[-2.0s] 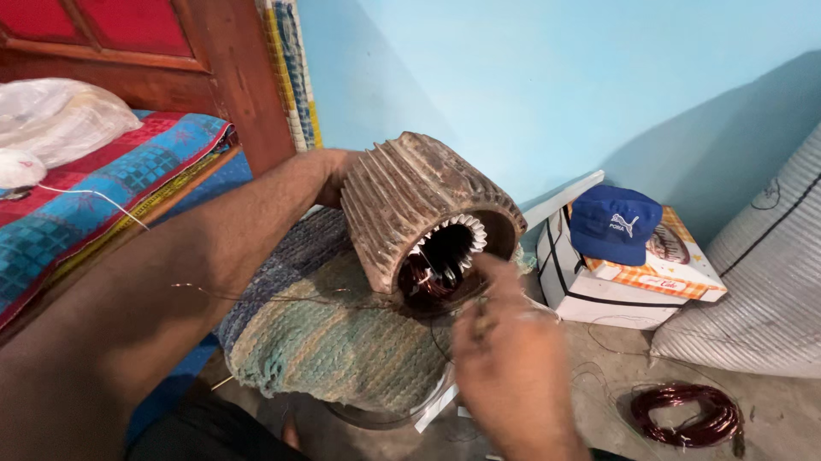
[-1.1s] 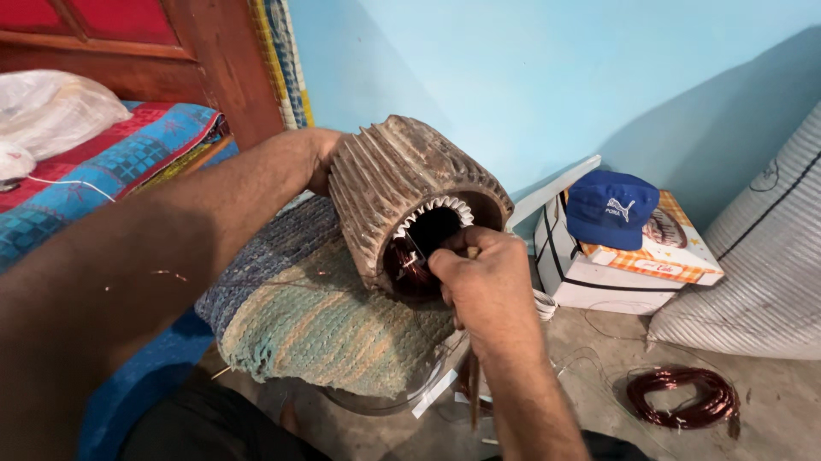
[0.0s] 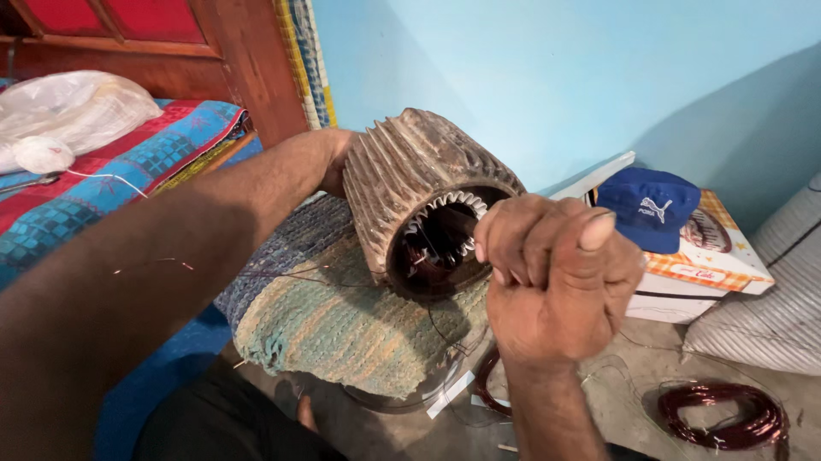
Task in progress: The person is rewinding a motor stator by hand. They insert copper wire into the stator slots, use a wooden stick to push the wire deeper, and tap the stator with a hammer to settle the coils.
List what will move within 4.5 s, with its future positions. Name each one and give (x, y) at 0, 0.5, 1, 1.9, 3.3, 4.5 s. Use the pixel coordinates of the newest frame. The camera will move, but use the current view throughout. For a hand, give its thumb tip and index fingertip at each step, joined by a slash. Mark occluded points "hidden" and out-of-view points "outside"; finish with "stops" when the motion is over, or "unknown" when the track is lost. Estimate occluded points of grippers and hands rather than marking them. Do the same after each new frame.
wooden stick: (511, 252) (460, 229) (484, 257) (460, 231) (543, 261) (456, 228)
right hand: (612, 236)/(551, 289) (632, 160)/(561, 255) (685, 184)/(606, 295) (609, 248)/(537, 303) outside/(733, 339) (578, 229)/(539, 285)

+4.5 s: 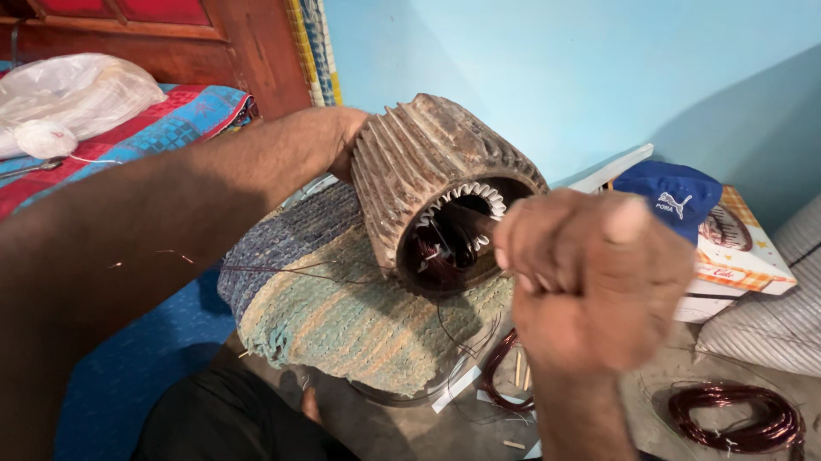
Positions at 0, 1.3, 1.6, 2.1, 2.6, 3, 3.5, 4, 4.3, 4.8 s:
wooden stick: (477, 223) (484, 244) (478, 251) (477, 226) (463, 210) (459, 222) (454, 239) (476, 221) (474, 235) (471, 269)
right hand: (618, 227)/(567, 286) (754, 86)/(670, 269) (691, 183)/(652, 317) (705, 130)/(611, 241) (642, 155)/(561, 251) (575, 170)/(515, 255) (650, 142)/(578, 290) (673, 226)/(552, 277) (560, 206)/(512, 258) (639, 267)/(604, 385)

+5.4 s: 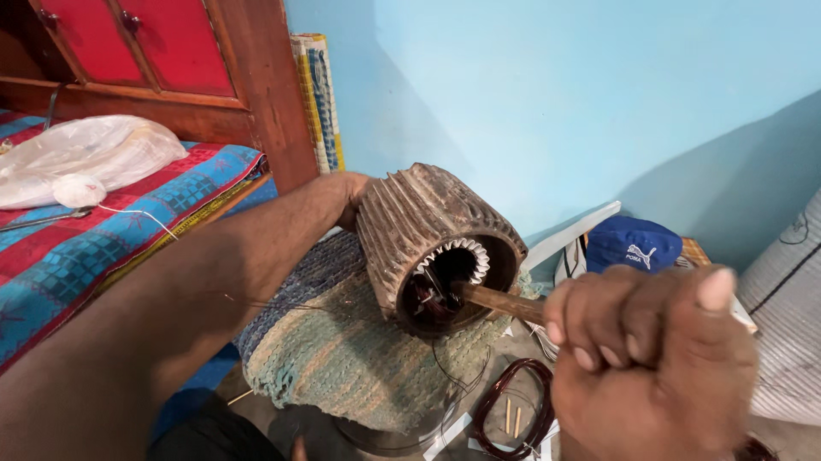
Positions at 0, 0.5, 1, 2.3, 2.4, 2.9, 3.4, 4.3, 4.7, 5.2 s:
wooden stick: (507, 303) (473, 274) (477, 296) (477, 302) (478, 302) (508, 290) (501, 284) (487, 272) (508, 302) (533, 338)
right hand: (739, 273)/(662, 359) (575, 277)/(536, 325) (609, 281)/(571, 356) (605, 232)/(580, 336) (600, 235)/(569, 334) (703, 268)/(631, 338) (543, 276)/(510, 317) (620, 266)/(559, 313) (538, 243)/(503, 295) (665, 267)/(638, 312)

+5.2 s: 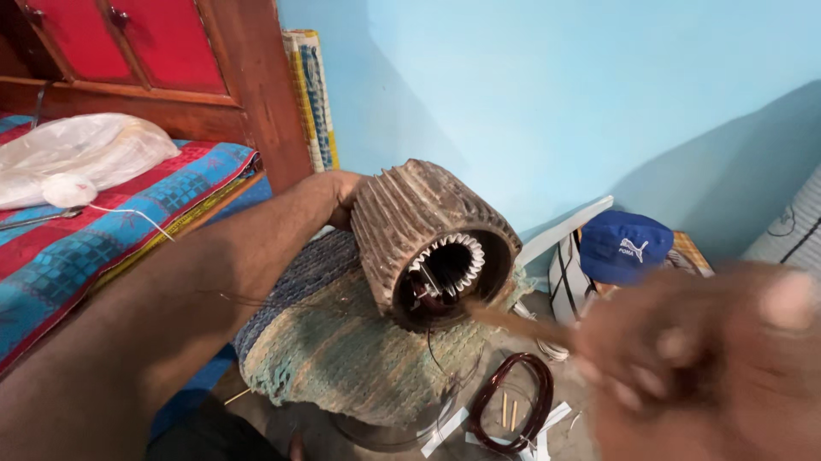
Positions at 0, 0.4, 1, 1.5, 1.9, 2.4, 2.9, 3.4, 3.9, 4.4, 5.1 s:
wooden stick: (529, 328) (477, 383) (485, 318) (481, 312) (551, 311) (503, 297) (459, 283) (472, 296) (488, 285) (483, 295) (478, 308)
left hand: (405, 194)/(401, 214) (399, 198)/(398, 213) (402, 202)/(397, 216) (393, 189)/(385, 207) (397, 194)/(392, 210) (389, 190)/(388, 210) (404, 190)/(400, 208) (395, 191)/(388, 209) (394, 188)/(388, 207) (393, 191)/(388, 210) (402, 191)/(397, 212)
right hand: (656, 256)/(631, 300) (461, 291)/(450, 304) (458, 297)/(451, 315) (442, 291)/(442, 296) (720, 277)/(651, 317) (534, 263)/(491, 300) (583, 266)/(519, 307) (623, 265)/(589, 365) (675, 332)/(610, 360) (547, 259)/(499, 297) (644, 359)/(600, 409)

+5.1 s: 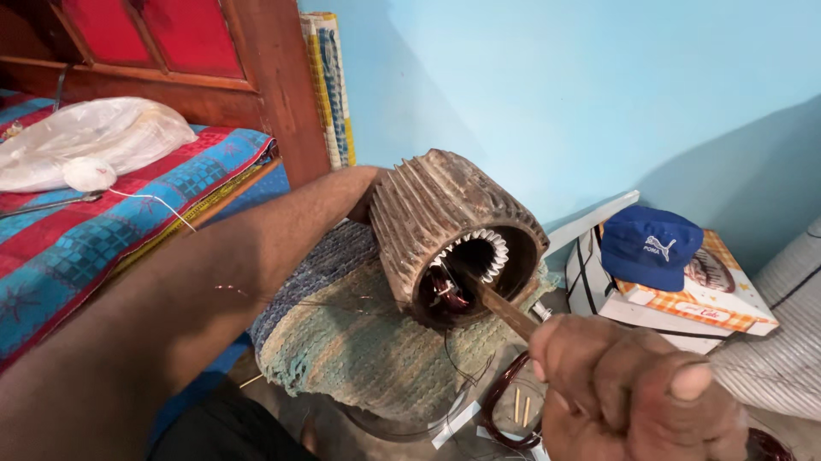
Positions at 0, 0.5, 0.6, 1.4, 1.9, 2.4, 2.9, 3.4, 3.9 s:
wooden stick: (507, 311) (496, 349) (495, 355) hidden hidden hidden hidden hidden hidden
white insulation paper strip: (455, 424) (455, 424) (455, 424) (455, 424) (455, 424) (457, 428) (422, 427) (440, 443) (441, 428)
left hand: (421, 182)/(415, 203) (418, 177)/(411, 200) (423, 178)/(421, 201) (417, 183)/(413, 203) (415, 179)/(415, 196) (398, 195)/(401, 208) (239, 294)/(244, 305) outside/(425, 424) (421, 446)/(417, 408)
right hand: (698, 379)/(640, 427) (479, 333)/(488, 284) (458, 343)/(472, 292) (419, 310)/(437, 298) outside (440, 449)/(457, 445) (432, 450)/(440, 445) (483, 424)/(471, 379) (438, 438)/(442, 388)

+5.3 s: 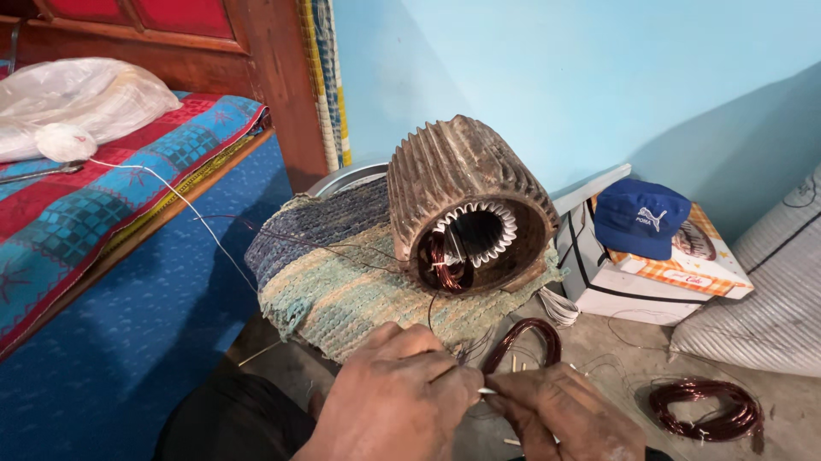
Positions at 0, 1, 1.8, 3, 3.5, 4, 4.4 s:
white insulation paper strip: (488, 392) (495, 312) (495, 309) (489, 315) (490, 322) (493, 312) (485, 327)
left hand: (464, 406)/(466, 387) (457, 338)/(445, 273) (476, 337)/(453, 277) (457, 309)/(463, 271) (460, 307)/(461, 282) (451, 298)/(450, 245) (456, 337)/(453, 268)
right hand: (507, 404)/(504, 380) (506, 325)/(493, 273) (481, 315)/(473, 263) (481, 303)/(480, 264) (494, 323)/(486, 285) (478, 297)/(480, 264) (475, 302)/(483, 276)

